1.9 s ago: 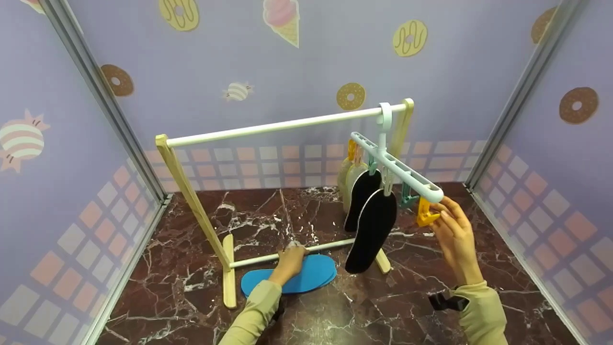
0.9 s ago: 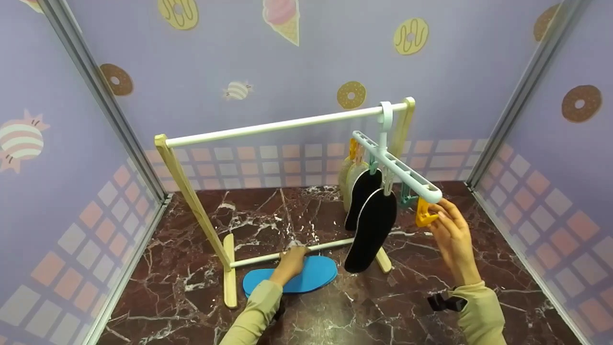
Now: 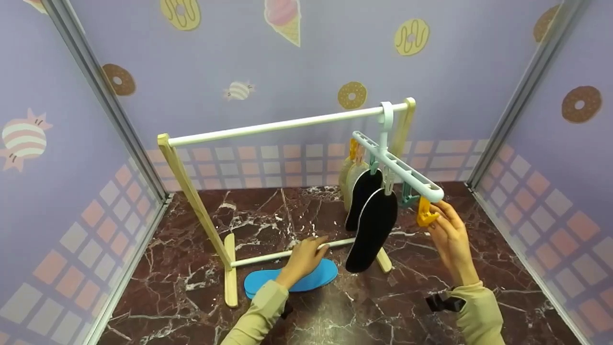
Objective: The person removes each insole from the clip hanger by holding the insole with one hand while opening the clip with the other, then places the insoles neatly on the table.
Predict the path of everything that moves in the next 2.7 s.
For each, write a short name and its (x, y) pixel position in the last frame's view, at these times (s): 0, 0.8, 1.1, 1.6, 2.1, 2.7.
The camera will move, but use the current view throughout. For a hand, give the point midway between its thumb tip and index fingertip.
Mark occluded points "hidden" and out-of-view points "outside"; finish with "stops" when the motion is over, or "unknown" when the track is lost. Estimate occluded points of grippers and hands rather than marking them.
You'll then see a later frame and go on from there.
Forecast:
left hand: (326, 237) (338, 230) (343, 230) (351, 233) (355, 234) (359, 235)
right hand: (431, 204) (429, 207) (428, 207) (425, 208) (421, 202) (414, 194)

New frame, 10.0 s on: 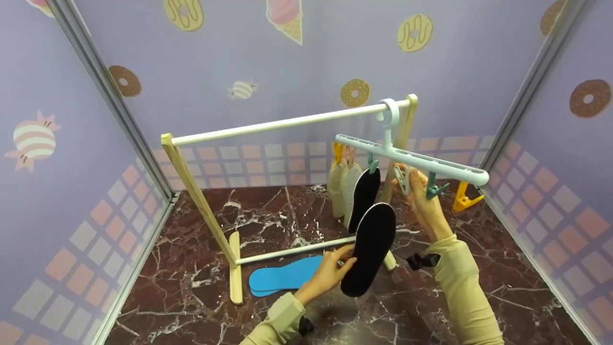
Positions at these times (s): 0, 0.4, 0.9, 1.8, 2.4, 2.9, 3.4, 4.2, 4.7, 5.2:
black insole: (371, 249) (369, 253) (368, 257) (361, 271) (357, 281) (352, 290) (349, 301) (341, 306) (330, 306) (321, 307)
left hand: (355, 248) (354, 251) (352, 253) (346, 266) (341, 274) (339, 282) (337, 290) (334, 290) (322, 291) (305, 292)
right hand: (402, 164) (400, 165) (404, 167) (406, 175) (406, 174) (408, 175) (409, 175) stops

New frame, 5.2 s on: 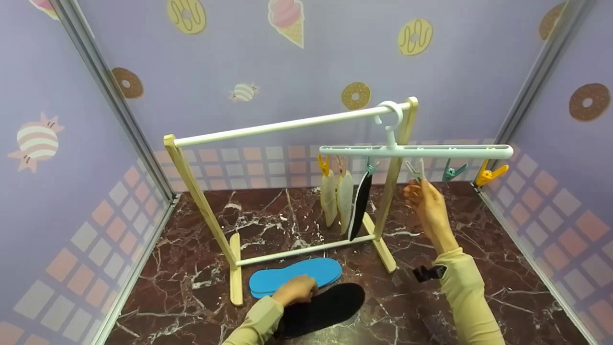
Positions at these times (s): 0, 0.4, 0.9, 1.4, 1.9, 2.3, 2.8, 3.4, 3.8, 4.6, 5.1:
left hand: (305, 294) (297, 294) (295, 289) (296, 290) (296, 290) (299, 287) (303, 280) (321, 259) (336, 239) (343, 219) (343, 216)
right hand: (413, 177) (414, 177) (413, 177) (413, 177) (412, 179) (405, 183) (398, 181) (395, 179) (394, 177) (389, 171) (385, 166)

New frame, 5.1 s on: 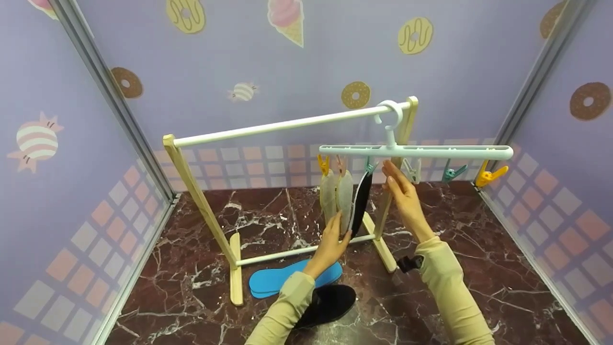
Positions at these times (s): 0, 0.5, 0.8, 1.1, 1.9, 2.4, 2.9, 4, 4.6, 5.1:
black insole: (361, 204) (361, 203) (360, 203) (360, 203) (359, 204) (360, 208) (362, 212) (363, 217) (359, 220) (356, 222)
left hand: (343, 215) (345, 213) (346, 213) (347, 213) (348, 212) (350, 214) (352, 218) (351, 225) (347, 228) (344, 228)
right hand: (385, 166) (382, 160) (379, 159) (376, 157) (372, 157) (371, 156) (370, 157) stops

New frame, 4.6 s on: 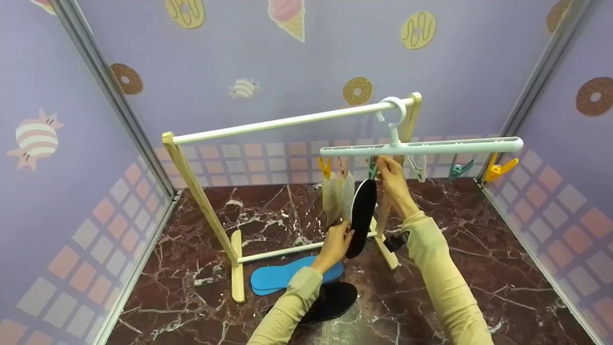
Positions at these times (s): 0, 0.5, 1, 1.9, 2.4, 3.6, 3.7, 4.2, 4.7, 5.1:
black insole: (361, 218) (358, 220) (355, 224) (349, 234) (342, 248) (320, 268) (319, 269) (319, 277) (316, 289) (315, 295)
left hand: (349, 226) (346, 226) (341, 231) (333, 238) (327, 248) (305, 264) (305, 265) (305, 268) (301, 276) (301, 281)

